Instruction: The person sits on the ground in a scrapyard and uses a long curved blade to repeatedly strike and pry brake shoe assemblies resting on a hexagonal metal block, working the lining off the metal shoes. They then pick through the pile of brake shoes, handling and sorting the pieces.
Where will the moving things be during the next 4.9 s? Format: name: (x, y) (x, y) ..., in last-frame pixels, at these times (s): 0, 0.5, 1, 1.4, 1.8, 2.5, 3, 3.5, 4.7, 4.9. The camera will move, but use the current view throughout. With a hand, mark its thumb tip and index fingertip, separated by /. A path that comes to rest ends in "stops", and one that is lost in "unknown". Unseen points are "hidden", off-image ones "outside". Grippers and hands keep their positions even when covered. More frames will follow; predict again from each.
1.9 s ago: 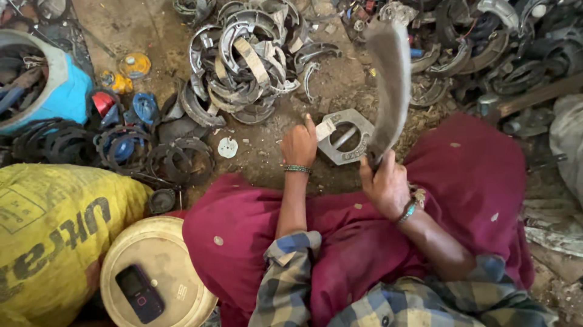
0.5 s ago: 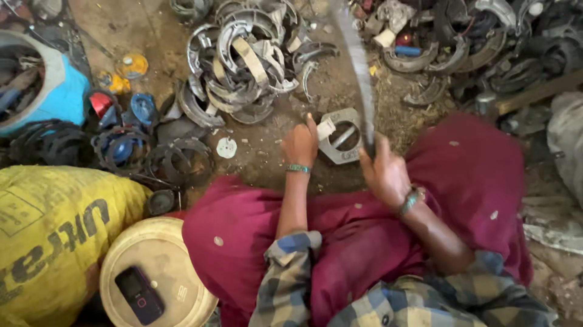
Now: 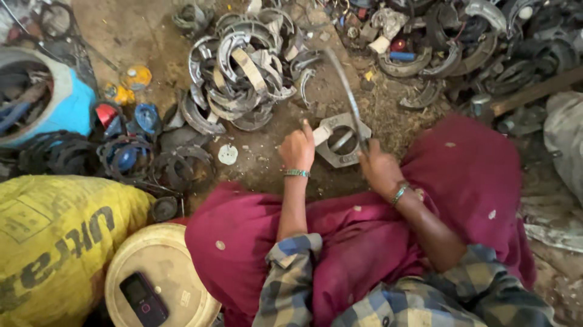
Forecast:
long curved blade: (350, 98) (372, 99) (370, 105) (371, 106) stops
pale brake lining piece: (322, 134) (323, 124) (308, 125) (291, 98) (272, 69) (229, 1) stops
small curved brake shoe: (447, 62) (447, 62) (447, 62) (447, 62) (447, 62) (447, 62) (447, 62) (453, 59) (352, 122) (355, 127)
left hand: (307, 123)/(305, 143) (317, 119)/(308, 139) (304, 122)/(296, 136) (195, 6)/outside (227, 86)/(208, 78) (276, 116)/(271, 109) (302, 131)/(292, 122) (302, 132)/(294, 122) (339, 134)/(338, 124) (343, 141)/(341, 132)
right hand: (361, 155)/(374, 148) (375, 140)/(388, 127) (363, 135)/(372, 121) (353, 137)/(356, 128) (347, 139)/(350, 130) (385, 99)/(386, 93) (446, 71)/(444, 74) (447, 65)/(444, 68) (366, 149)/(364, 125) (367, 143)/(367, 119)

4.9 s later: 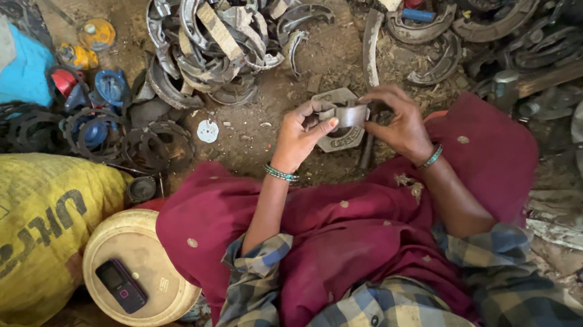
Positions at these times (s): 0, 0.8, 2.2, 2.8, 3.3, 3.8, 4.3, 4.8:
small curved brake shoe: (346, 115) (363, 114) (356, 123) stops
dark curved brake shoe: (442, 65) (442, 65) (442, 65) (437, 61) (433, 58) (470, 55) hidden hidden
large dusty brake shoe: (497, 24) (497, 24) (497, 24) (497, 24) (497, 24) (497, 24) (492, 37) (498, 46)
left hand: (335, 122)/(334, 112) (345, 136)/(344, 127) (331, 116)/(318, 97) (298, 111)/(286, 96) (302, 107)/(291, 93) (301, 106)/(290, 95) (301, 110)/(290, 98) (305, 112)/(295, 99)
right hand: (362, 125)/(364, 99) (374, 99)/(371, 95) (413, 82)/(392, 79) (408, 60)/(411, 49) (405, 77)/(408, 66) (463, 35)/(465, 24) (531, 20)/(519, 8) (478, 15)/outside

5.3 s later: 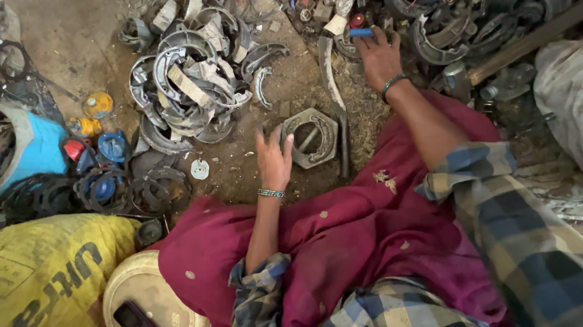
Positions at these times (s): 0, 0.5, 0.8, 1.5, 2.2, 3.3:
thick grey brake shoe: (357, 49) (378, 8) (418, 2) (424, 5) stops
left hand: (290, 137)/(278, 125) (293, 136)/(281, 124) (298, 137)/(285, 125) (324, 82)/(321, 66) (352, 45)/(349, 37) outside/(312, 1)
right hand: (367, 57)/(355, 35) (386, 36)/(389, 3) (418, 28)/outside (436, 18)/(444, 10) (439, 14)/(443, 8) (441, 10)/(443, 3)

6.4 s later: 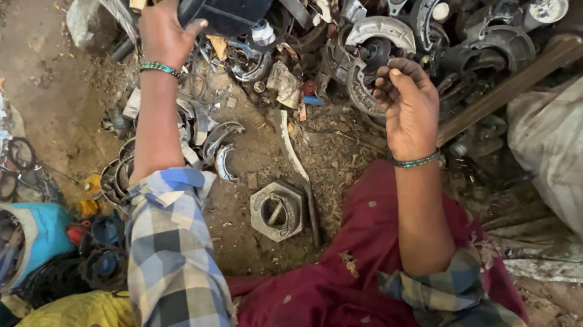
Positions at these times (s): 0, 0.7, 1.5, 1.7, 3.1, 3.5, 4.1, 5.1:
black plastic tub of scrap: (200, 13) (174, 14) hidden hidden (158, 13) stops
grey metal scrap piece: hidden hidden hidden hidden (272, 5) (274, 9) (290, 5) hidden
left hand: (204, 24)/(182, 3) (216, 10)/(201, 7) unknown
right hand: (397, 72)/(397, 64) (397, 74)/(397, 66) (400, 83)/(399, 75) (399, 82)/(398, 72) (390, 83)/(390, 74) (392, 82)/(392, 74) (397, 80)/(395, 70) (409, 81)/(410, 73)

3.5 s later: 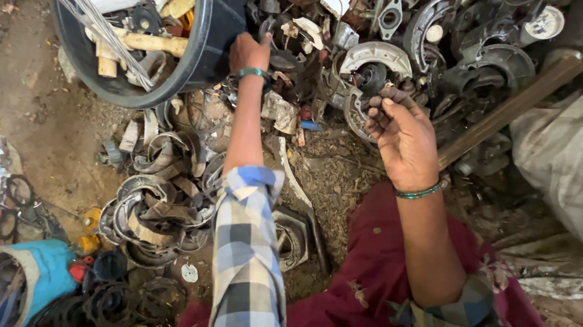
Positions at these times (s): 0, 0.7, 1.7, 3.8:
grey metal scrap piece: (265, 31) (281, 31) hidden hidden
left hand: (271, 32)/(254, 42) (287, 49)/(268, 35) (299, 53)/(290, 59) (148, 249)/(115, 257)
right hand: (390, 103)/(389, 94) (394, 100)/(392, 91) (407, 101)/(408, 93) unknown

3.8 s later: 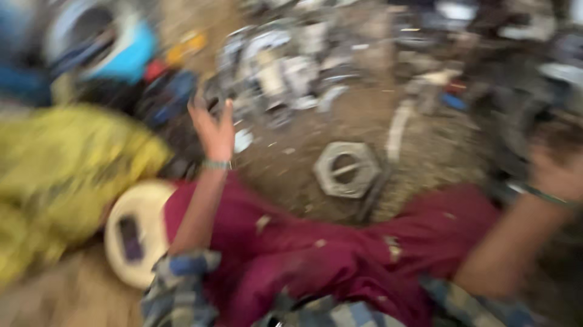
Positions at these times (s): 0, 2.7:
left hand: (230, 101)/(204, 85) (497, 30)/(482, 8)

